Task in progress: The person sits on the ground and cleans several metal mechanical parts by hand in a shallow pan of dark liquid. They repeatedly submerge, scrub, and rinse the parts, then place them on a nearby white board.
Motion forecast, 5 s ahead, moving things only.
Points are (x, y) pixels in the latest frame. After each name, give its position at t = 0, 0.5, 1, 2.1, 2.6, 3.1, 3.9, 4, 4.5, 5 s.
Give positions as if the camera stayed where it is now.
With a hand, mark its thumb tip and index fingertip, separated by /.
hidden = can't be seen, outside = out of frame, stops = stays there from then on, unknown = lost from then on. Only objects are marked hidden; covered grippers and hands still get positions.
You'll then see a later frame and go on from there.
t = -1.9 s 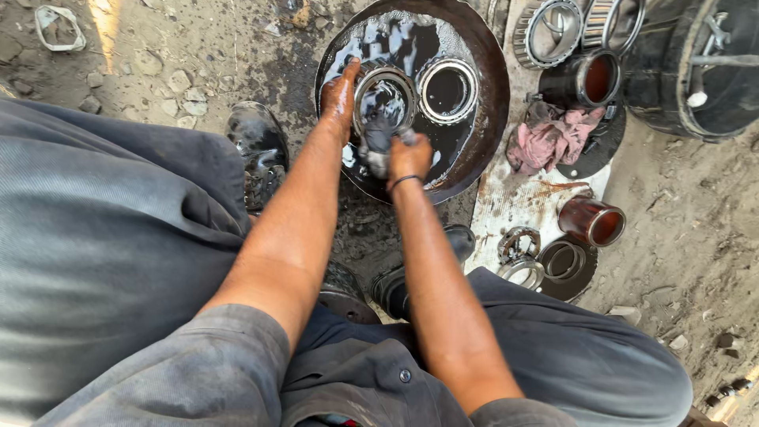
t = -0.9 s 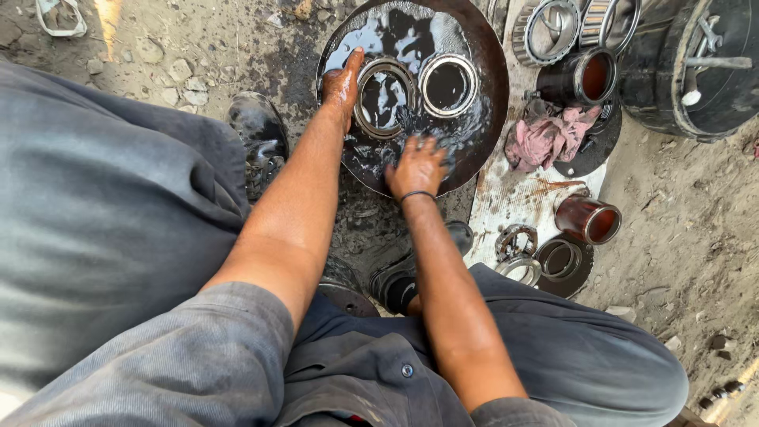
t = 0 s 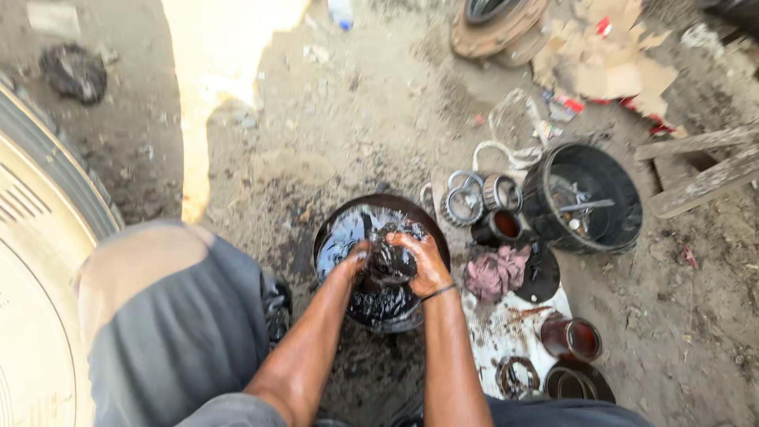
tapered roller bearing: (389, 259) (379, 282) (374, 279) (372, 278) (371, 283) (369, 289) (356, 289) (360, 283) (364, 279) (369, 258)
dark oily scrubbing rag: (401, 237) (405, 238) hidden (380, 246) (378, 254) (377, 265) (381, 259) (377, 258) (380, 254) (407, 269)
left hand: (383, 244)/(375, 250) (379, 271)/(379, 264) (373, 247)/(379, 246) (375, 254)/(383, 270) (374, 258)/(381, 273) (375, 262)/(381, 277) (371, 257)/(371, 271) (368, 254)/(368, 270) (381, 257)/(379, 277) (362, 223)/(376, 256)
right hand: (397, 239)/(394, 235) (396, 236)/(406, 237) (382, 235)/(403, 234) (373, 245)/(383, 235) (372, 258)/(380, 244) (372, 270)/(380, 255) (374, 257)/(386, 250) (370, 260)/(380, 251) (376, 252)/(385, 249) (405, 264)/(419, 262)

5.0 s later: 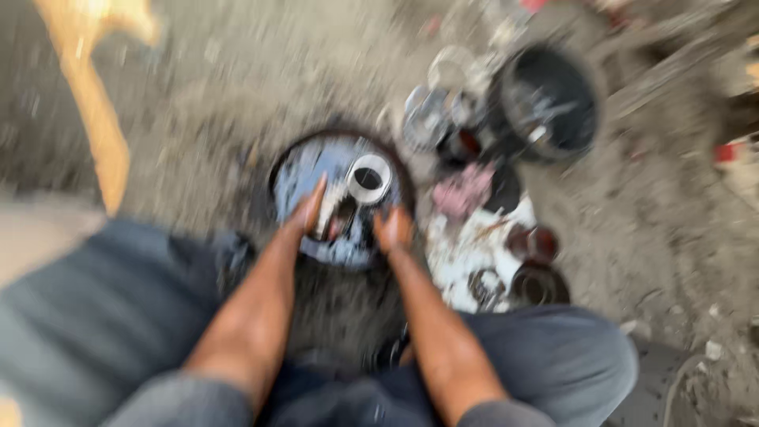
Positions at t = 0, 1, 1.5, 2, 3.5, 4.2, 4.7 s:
tapered roller bearing: (336, 211) (349, 212) (357, 207) (356, 188) (342, 250) (342, 243) (349, 235)
dark oily scrubbing rag: (378, 218) (361, 230) (360, 230) (378, 191) (350, 217) (352, 218) (360, 209)
left hand: (323, 174)/(344, 208) (347, 206)/(352, 200) (358, 212)/(358, 196) (349, 212)/(334, 177) (336, 235)/(336, 234) (346, 216)/(353, 219) (353, 223)/(355, 231)
right hand: (376, 212)/(391, 209) (358, 243)/(370, 223) (361, 242)/(358, 230) (379, 166)/(393, 160) (347, 221)/(355, 210) (345, 227)/(350, 214) (357, 220)/(364, 211)

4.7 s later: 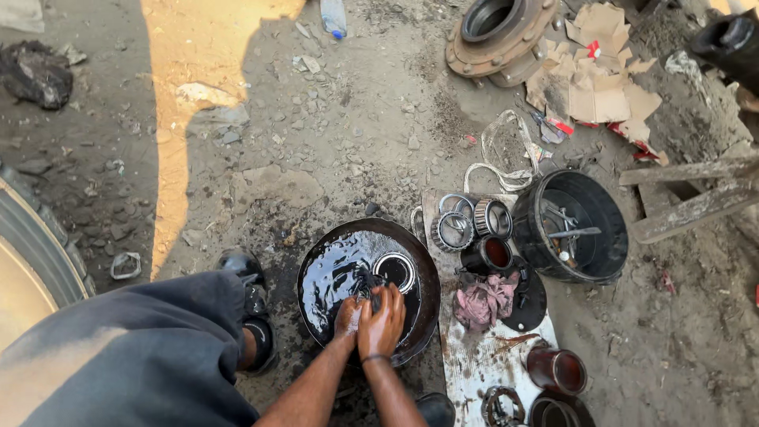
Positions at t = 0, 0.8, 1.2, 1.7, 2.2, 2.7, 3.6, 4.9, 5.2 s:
tapered roller bearing: (363, 314) (361, 302) (352, 309) (357, 305) (353, 304) (353, 306) (369, 289) (362, 281) (364, 282)
dark oily scrubbing rag: (374, 292) (372, 274) (362, 286) (365, 277) (357, 287) (354, 270) (365, 263) (388, 310) (370, 332)
left hand: (368, 303)/(369, 311) (356, 292)/(357, 301) (351, 290)/(349, 309) (360, 305)/(356, 312) (343, 287)/(360, 295) (339, 276)/(357, 285) (358, 266)/(375, 274) (352, 247)/(371, 266) (348, 250)/(369, 260)
right hand: (370, 303)/(378, 294) (367, 278)/(373, 272) (363, 292)/(368, 282) (366, 282)/(366, 269) (356, 290)/(361, 280) (349, 270)/(356, 263) (365, 274)/(371, 258) (374, 343)/(384, 315) (368, 326)/(366, 322)

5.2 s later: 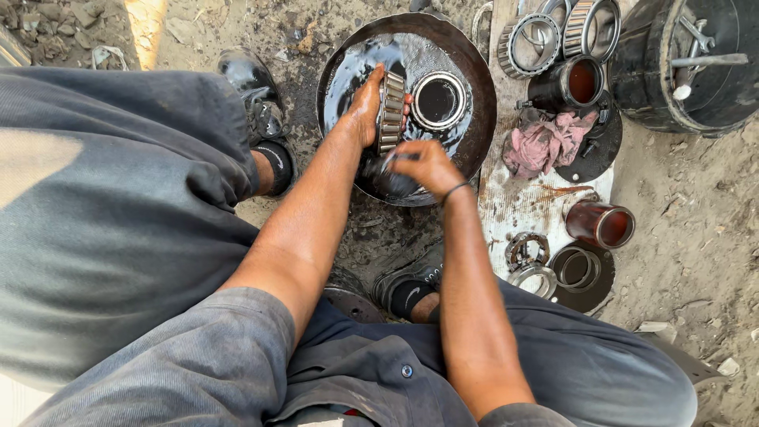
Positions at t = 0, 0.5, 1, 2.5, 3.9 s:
tapered roller bearing: (391, 113) (387, 121) (394, 115) (397, 108) (409, 130)
dark oily scrubbing rag: (394, 176) (406, 98) (395, 84) (394, 163) (419, 91)
left hand: (378, 65)/(402, 86) (385, 74)/(404, 95) (384, 75)/(401, 95) (381, 74)/(400, 103) (396, 93)/(405, 103)
right hand: (393, 169)/(391, 163) (392, 113)/(397, 86) (388, 118)/(388, 99) (386, 169)/(400, 163) (413, 75)/(419, 71)

